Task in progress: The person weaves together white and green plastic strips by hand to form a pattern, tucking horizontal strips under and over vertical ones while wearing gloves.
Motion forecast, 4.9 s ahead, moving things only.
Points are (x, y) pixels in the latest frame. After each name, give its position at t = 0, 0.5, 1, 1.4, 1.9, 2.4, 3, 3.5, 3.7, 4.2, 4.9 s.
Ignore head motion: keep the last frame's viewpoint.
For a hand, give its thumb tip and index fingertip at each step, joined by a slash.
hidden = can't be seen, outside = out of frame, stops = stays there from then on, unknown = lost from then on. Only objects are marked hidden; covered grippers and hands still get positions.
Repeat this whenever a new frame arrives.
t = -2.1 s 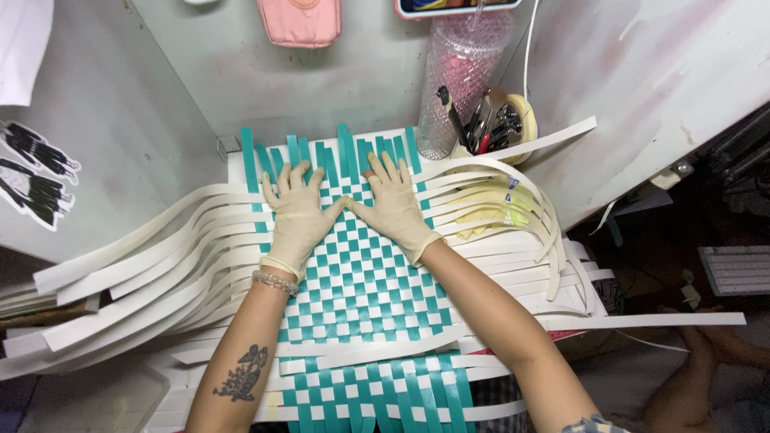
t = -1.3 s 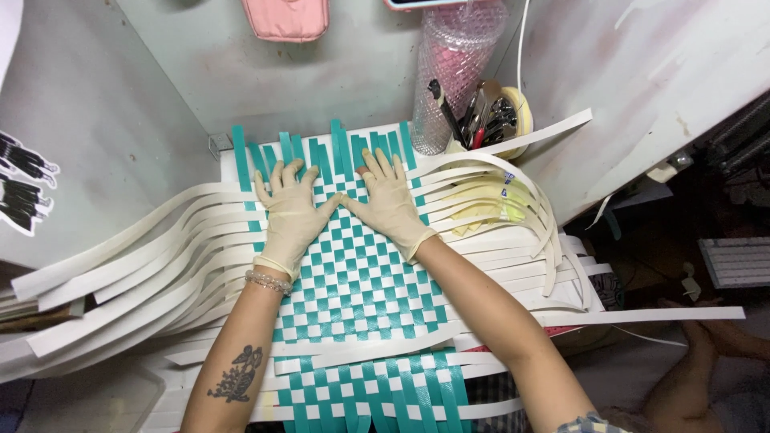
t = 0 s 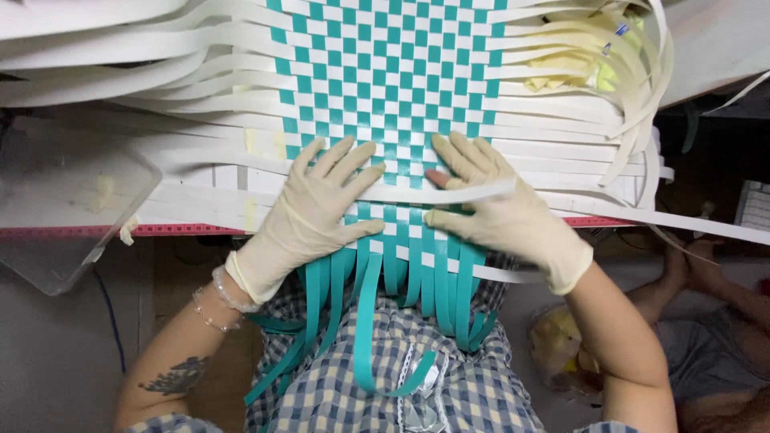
green and white woven mat: (387, 87) (396, 79) (405, 60) (406, 62) (409, 60) (410, 53) (409, 62) (412, 59) (417, 57) (417, 62) (408, 66)
left hand: (389, 231)/(383, 169) (360, 220)/(362, 184) (384, 241)/(401, 199) (383, 227)/(414, 191) (365, 201)/(441, 209) (377, 206)/(458, 212) (391, 217)/(451, 203) (381, 204)/(461, 199) (386, 220)/(463, 193) (387, 207)/(465, 189) (374, 207)/(456, 193)
right hand: (423, 226)/(432, 170) (472, 271)/(493, 250) (488, 243)/(510, 229) (491, 228)/(532, 204) (485, 229)/(507, 216) (482, 212)/(506, 217) (479, 203)/(502, 216) (485, 202)/(522, 206) (493, 191)/(544, 166) (489, 225)/(503, 191) (657, 199)/(641, 188)

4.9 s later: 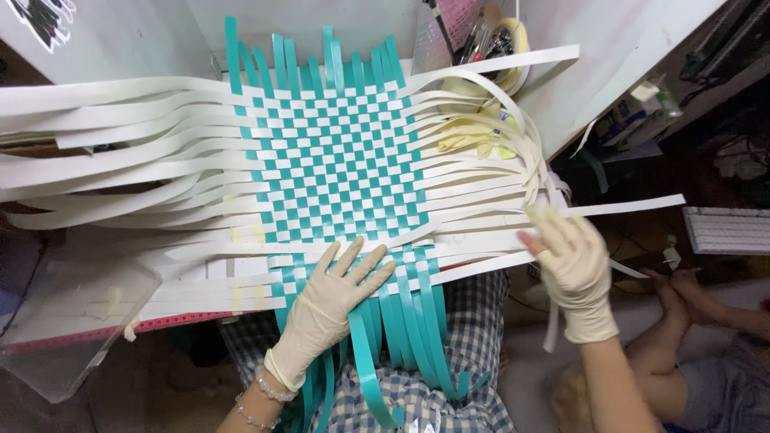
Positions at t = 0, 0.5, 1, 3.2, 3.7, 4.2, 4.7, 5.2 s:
green and white woven mat: (340, 183) (341, 181) (353, 173) stops
left hand: (337, 292)/(394, 264) (349, 294)/(396, 263) (352, 294)/(397, 262) (340, 297)/(382, 237) (361, 289)/(391, 235) (386, 278)/(392, 238) (381, 265)/(394, 241) (375, 264)/(392, 247)
right hand: (545, 234)/(525, 228) (579, 237)/(555, 202) (489, 240)/(472, 210) (683, 296)/(691, 282) unknown

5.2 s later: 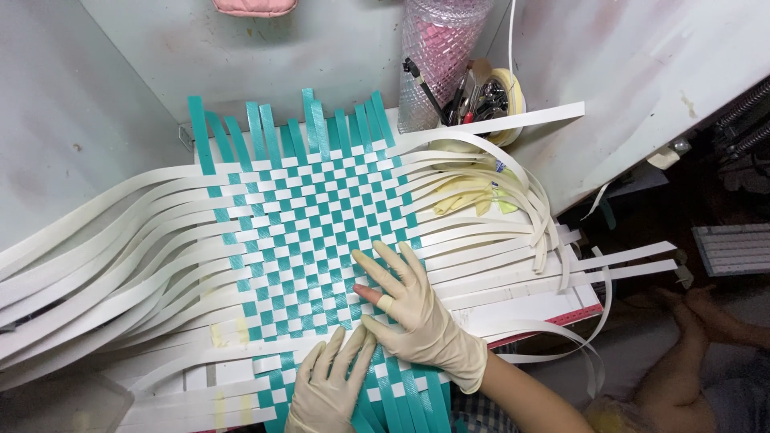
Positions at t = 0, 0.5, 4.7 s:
right hand: (362, 308)/(351, 284) (364, 302)/(353, 285) outside

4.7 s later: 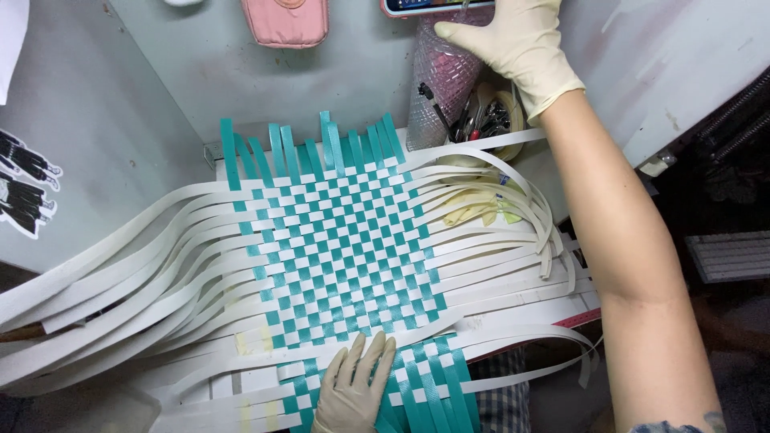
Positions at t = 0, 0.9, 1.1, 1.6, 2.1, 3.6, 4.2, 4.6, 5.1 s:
green and white woven mat: (344, 273) (344, 273) (344, 273) (344, 273) (344, 273) (344, 273) (383, 245) (380, 252) (377, 244)
left hand: (370, 361)/(393, 341) (369, 361)/(391, 340) (370, 360)/(391, 340) (372, 398)/(391, 347) (364, 349)/(344, 308) outside/(203, 413) (445, 417)/(426, 388) (458, 383)/(449, 361) (448, 358)/(422, 348)

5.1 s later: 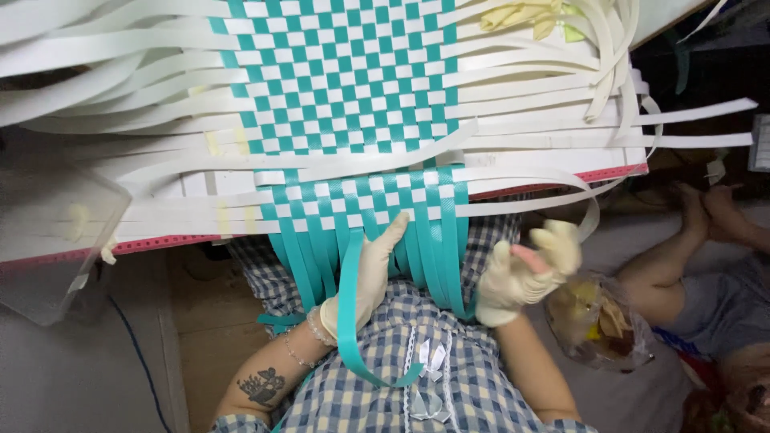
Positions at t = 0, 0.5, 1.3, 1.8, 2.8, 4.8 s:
green and white woven mat: (351, 84) (358, 97) (348, 84) (335, 88) (347, 81) (330, 54)
left hand: (412, 229)/(391, 214) (421, 254)/(411, 230) (303, 286)/(307, 277) (302, 224)/(311, 239) (302, 220)/(313, 237) (331, 255)/(308, 226)
right hand: (491, 225)/(496, 228) (464, 221)/(469, 220) (465, 186)/(470, 213) (453, 196)/(450, 223) (458, 201)/(460, 219) (427, 232)/(428, 228)

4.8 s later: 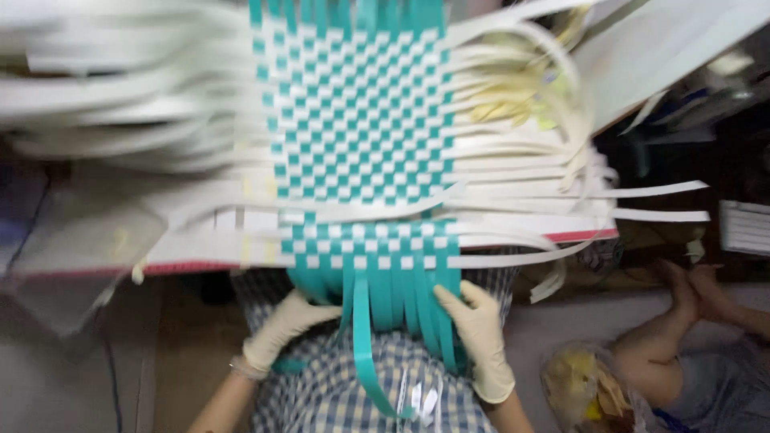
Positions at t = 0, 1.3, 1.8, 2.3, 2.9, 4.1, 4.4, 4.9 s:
green and white woven mat: (363, 140) (360, 190) (361, 192) (359, 194) (360, 201) stops
loose white plastic strip: (327, 210) (327, 210) (327, 210) (326, 238) (323, 243) (324, 244) (320, 245) (317, 243)
left hand: (345, 308)/(325, 280) (352, 306)/(350, 286) (371, 323)/(359, 265) (378, 318)/(354, 259) (376, 316)/(351, 269) (392, 330)/(347, 267) (390, 329)/(352, 263) (393, 324)/(357, 264)
right hand: (437, 291)/(437, 287) (445, 292)/(452, 279) (442, 286)/(457, 274) (427, 278)/(452, 265) (381, 317)/(408, 276) (370, 298)/(401, 252) (383, 260)/(405, 258) (392, 265)/(409, 260)

